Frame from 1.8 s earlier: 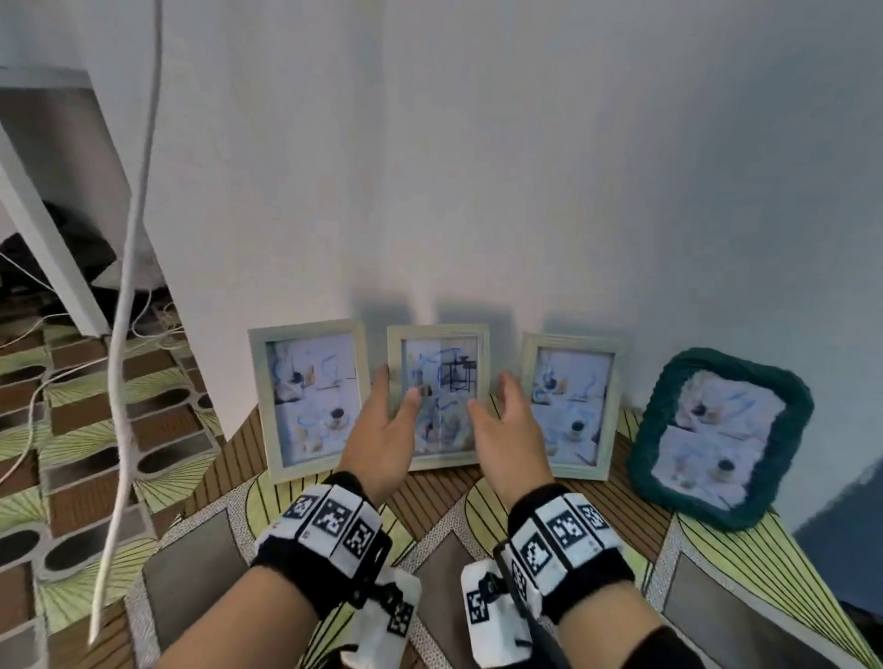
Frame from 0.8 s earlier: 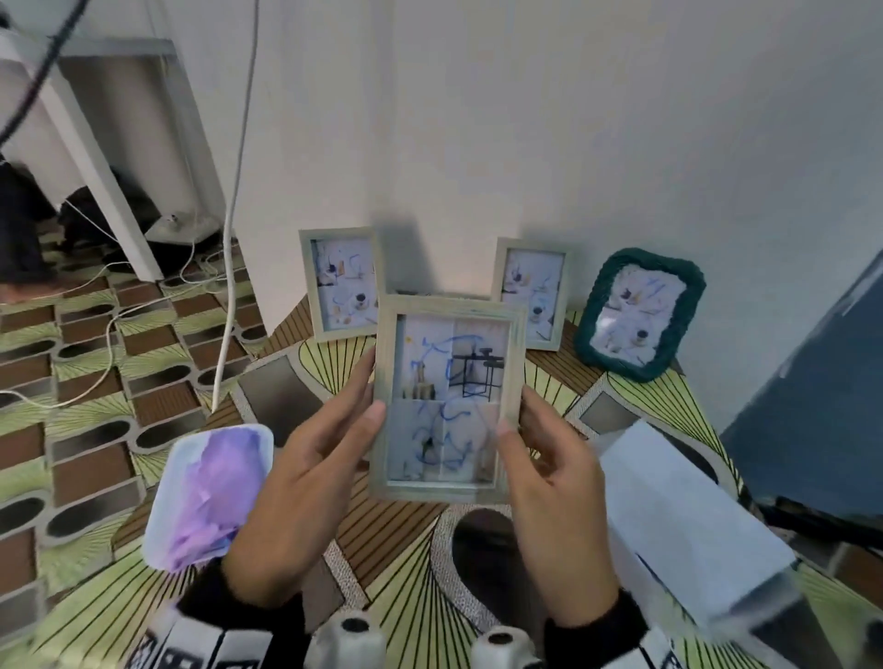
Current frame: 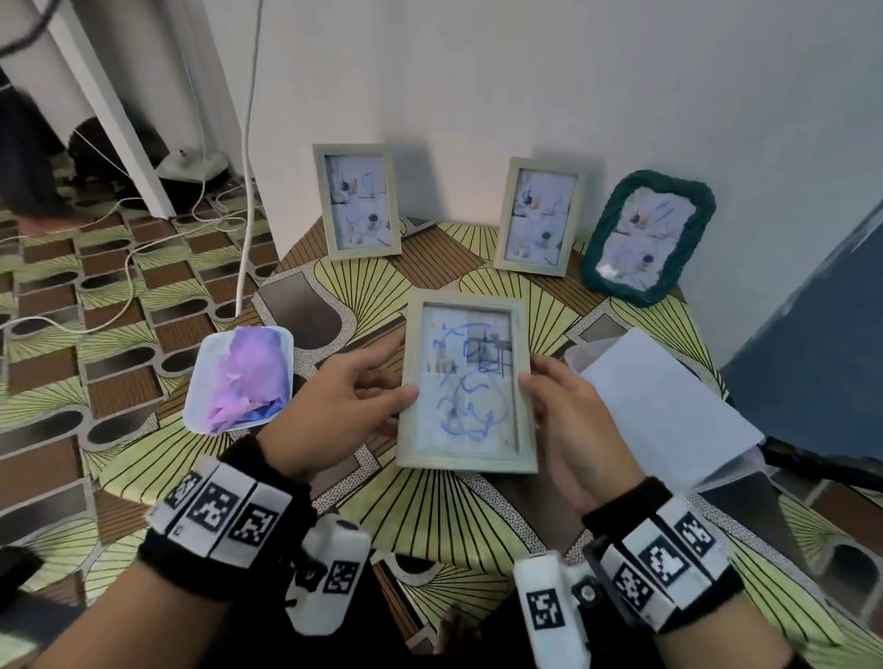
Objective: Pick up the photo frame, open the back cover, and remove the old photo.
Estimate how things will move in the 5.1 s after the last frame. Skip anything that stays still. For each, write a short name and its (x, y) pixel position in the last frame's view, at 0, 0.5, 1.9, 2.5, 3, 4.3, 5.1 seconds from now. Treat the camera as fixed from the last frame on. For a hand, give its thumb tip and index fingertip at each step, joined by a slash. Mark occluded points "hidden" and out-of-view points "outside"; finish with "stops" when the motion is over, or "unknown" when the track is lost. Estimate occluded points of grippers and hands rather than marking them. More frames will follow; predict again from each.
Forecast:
light wooden photo frame: (466, 381) (451, 427) (432, 432) (434, 433) (435, 434) (432, 430) (429, 410)
brown back cover with stand: hidden hidden (432, 431) (433, 432) (434, 434) (431, 430) (428, 410)
photo with blue scribbles and white back: (466, 381) (451, 427) hidden hidden hidden hidden hidden
left hand: (411, 386)/(418, 325) (402, 429)/(406, 375) (392, 445)/(398, 384) (404, 408)/(393, 348) (405, 400)/(400, 352) (392, 483)/(395, 448) (383, 437)/(368, 375)
right hand: (522, 376)/(507, 356) (496, 406)/(487, 395) (467, 437)/(457, 421) (462, 413)/(480, 407) (460, 401)/(478, 385) (447, 387)/(446, 344) (488, 381)/(504, 401)

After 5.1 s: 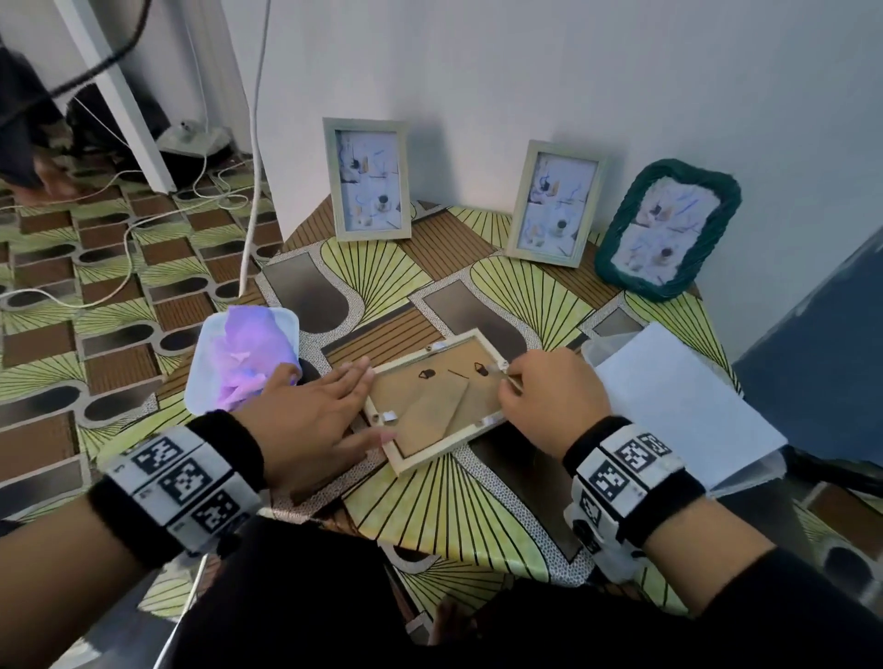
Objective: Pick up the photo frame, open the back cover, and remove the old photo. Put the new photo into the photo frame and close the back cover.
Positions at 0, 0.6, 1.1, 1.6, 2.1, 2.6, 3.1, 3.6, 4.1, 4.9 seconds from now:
light wooden photo frame: (439, 400) (444, 392) (440, 385) (444, 400) (445, 402) (430, 423) (444, 425) (445, 424) (454, 423) (464, 425)
brown back cover with stand: (439, 400) (446, 379) (442, 375) (446, 392) (447, 394) (431, 422) (450, 425) (457, 423) (462, 411) (341, 404)
left hand: (393, 427)/(376, 362) (391, 377)/(403, 331) (391, 364)/(392, 320) (383, 372)/(382, 353) (402, 399)/(413, 356) (396, 404)/(389, 407) (414, 445)/(459, 406) (445, 448)/(490, 413) (469, 390)/(474, 384) (333, 419)/(370, 364)
right hand: (501, 373)/(516, 394) (495, 381)/(500, 368) (500, 373)/(504, 365) (500, 376)/(507, 365) (492, 371)/(503, 359) (485, 405)/(489, 408) (505, 392)/(494, 355) (518, 409)/(506, 369) (517, 410)/(505, 389) (499, 422)/(495, 366)

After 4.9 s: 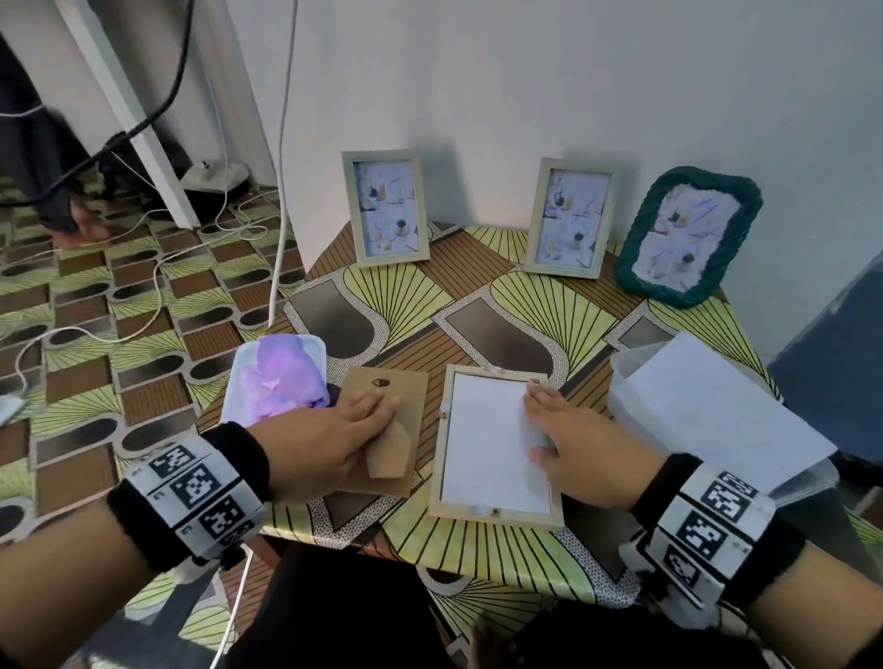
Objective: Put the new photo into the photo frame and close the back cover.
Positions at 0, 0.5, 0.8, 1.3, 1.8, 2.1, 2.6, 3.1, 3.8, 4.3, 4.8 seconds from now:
brown back cover with stand: (377, 430) (416, 451) stops
left hand: (365, 444)/(398, 387) (432, 391)/(449, 364) (471, 410)/(462, 377) (478, 406)/(463, 375) (483, 404)/(461, 376) (493, 408)/(456, 383) (489, 410)/(458, 381) (486, 414)/(459, 379) (490, 408)/(460, 378) (484, 413)/(460, 377) (480, 410)/(464, 381)
right hand: (531, 440)/(522, 383) (522, 407)/(519, 387) (504, 413)/(524, 390) (496, 421)/(521, 392) (493, 423)/(523, 386) (493, 427)/(528, 386) stops

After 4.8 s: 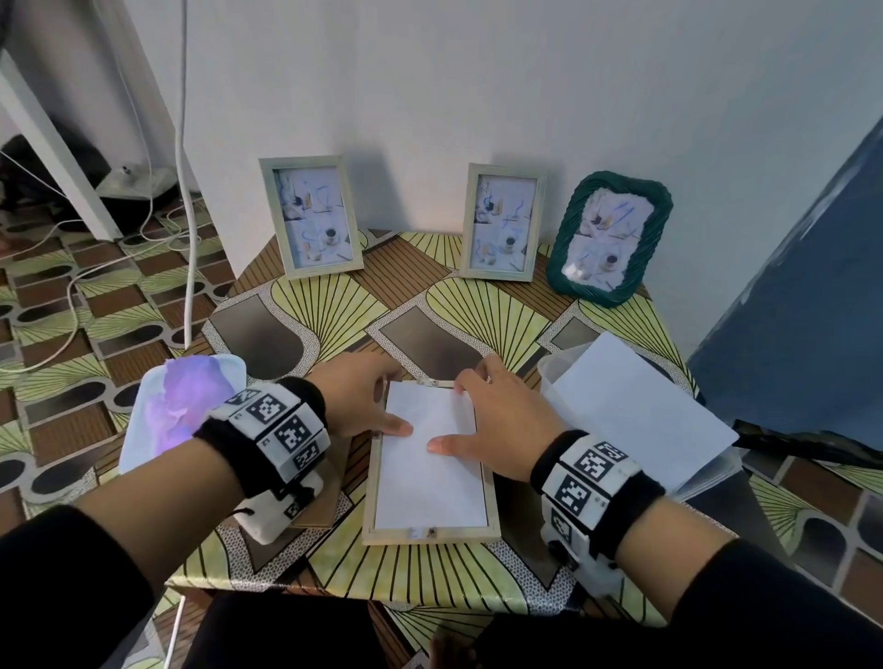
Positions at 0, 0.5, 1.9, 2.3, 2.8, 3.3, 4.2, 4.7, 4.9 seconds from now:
photo with blue scribbles and white back: (430, 455) (432, 410) (606, 466) (517, 461) stops
photo print with white back: (640, 411) (640, 411) (640, 411) (642, 420) (639, 414) (680, 360) (460, 437) (428, 461) (426, 463)
left hand: (413, 424)/(396, 395) (405, 376)/(402, 339) (555, 414)/(545, 386) (589, 394)/(547, 336) (587, 421)/(547, 353) (588, 417)/(549, 352) (383, 519)/(378, 418) stops
right hand: (430, 444)/(459, 396) (555, 420)/(557, 389) (594, 475)/(586, 446) (681, 403)/(693, 397) (690, 400)/(698, 398) (750, 343)/(744, 366) (481, 437)/(474, 395) (443, 479)/(460, 444) (428, 484)/(463, 453)

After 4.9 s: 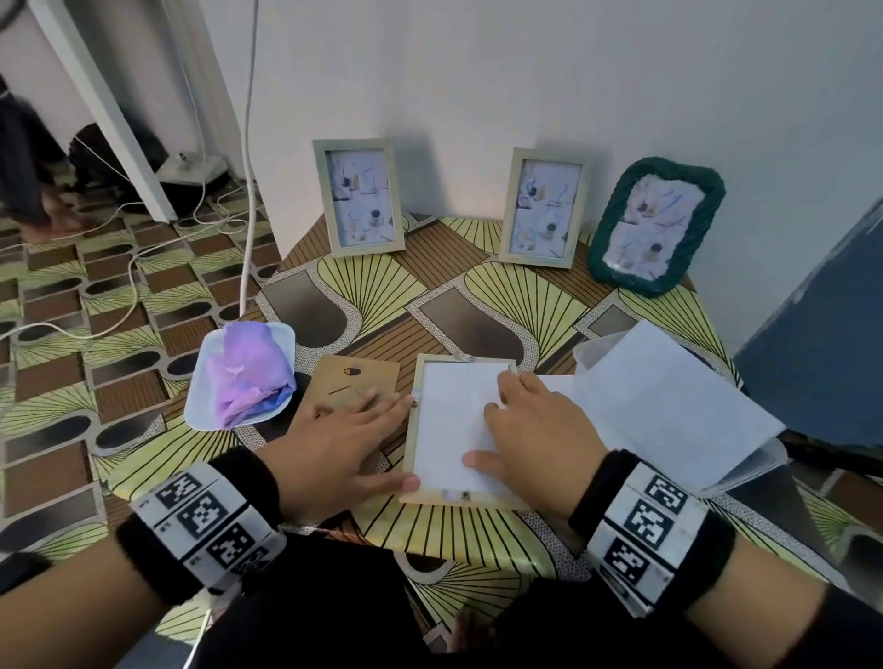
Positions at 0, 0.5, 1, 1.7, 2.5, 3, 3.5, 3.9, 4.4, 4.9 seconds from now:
brown back cover with stand: (346, 410) (346, 410) (345, 425) (331, 411) (442, 424) (450, 427) (459, 426) stops
photo print with white back: (464, 426) (466, 429) (464, 432) (490, 435) (490, 435) (490, 435) (490, 435) (490, 435) hidden hidden
left hand: (418, 480)/(416, 391) (418, 481)/(416, 389) (384, 490)/(383, 391) (317, 444)/(344, 390) (452, 482)/(482, 429) (462, 497)/(488, 435) (469, 482)/(494, 432) (435, 454)/(454, 392) (441, 462)/(454, 393) (420, 439)/(416, 386)
right hand: (462, 451)/(497, 426) (460, 460)/(477, 385) (459, 460)/(476, 377) (472, 439)/(494, 374) (521, 438)/(502, 397) (520, 442)/(507, 402) (520, 442)/(508, 401) (519, 440)/(506, 399) (515, 435)/(512, 421) (494, 438)/(521, 441)

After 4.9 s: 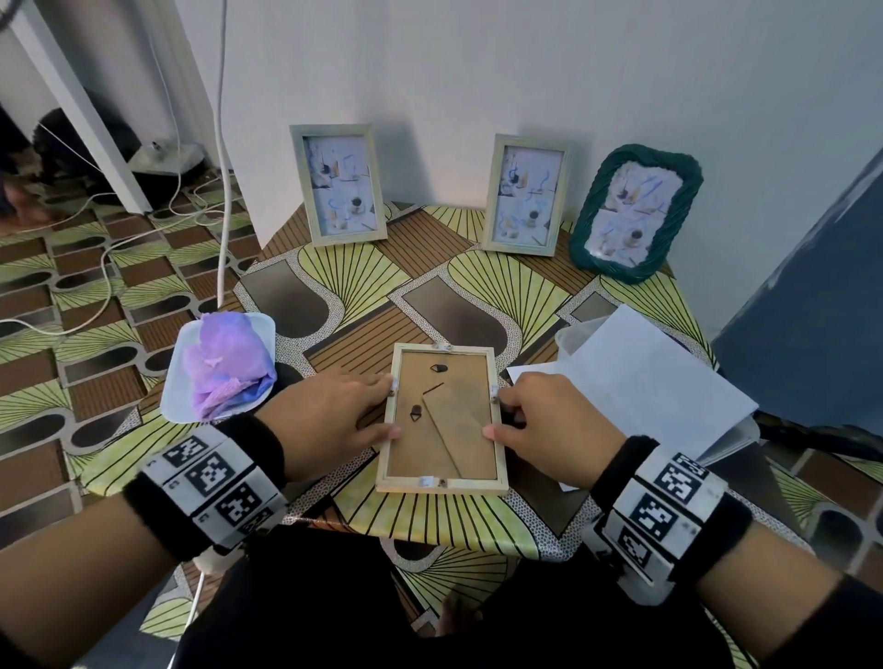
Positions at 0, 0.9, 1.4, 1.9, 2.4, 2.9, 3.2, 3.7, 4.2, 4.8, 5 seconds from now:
light wooden photo frame: (443, 417) (443, 416) (444, 418) (433, 427) (418, 423) (425, 421) (427, 415) (426, 411) (426, 413) (427, 411) (423, 403)
brown back cover with stand: (443, 417) (443, 416) (444, 418) (433, 427) (418, 423) (425, 421) (427, 414) (426, 410) (426, 411) (427, 409) (423, 400)
left hand: (404, 426)/(400, 375) (402, 428)/(413, 376) (393, 513)/(416, 490) (375, 474)/(374, 472) (345, 440)/(354, 403) (361, 462)/(354, 405) (365, 442)/(358, 399) (365, 441)/(352, 387) (361, 443)/(375, 394) (408, 467)/(412, 383) (409, 449)/(418, 393)
right hand: (478, 424)/(504, 426) (479, 422)/(472, 403) (460, 381)/(449, 350) (459, 403)/(479, 384) (479, 413)/(494, 409) (475, 416)/(505, 409) (477, 419)/(491, 409) (473, 417)/(477, 388) (476, 420)/(476, 396) (483, 417)/(470, 401) (485, 391)/(478, 391)

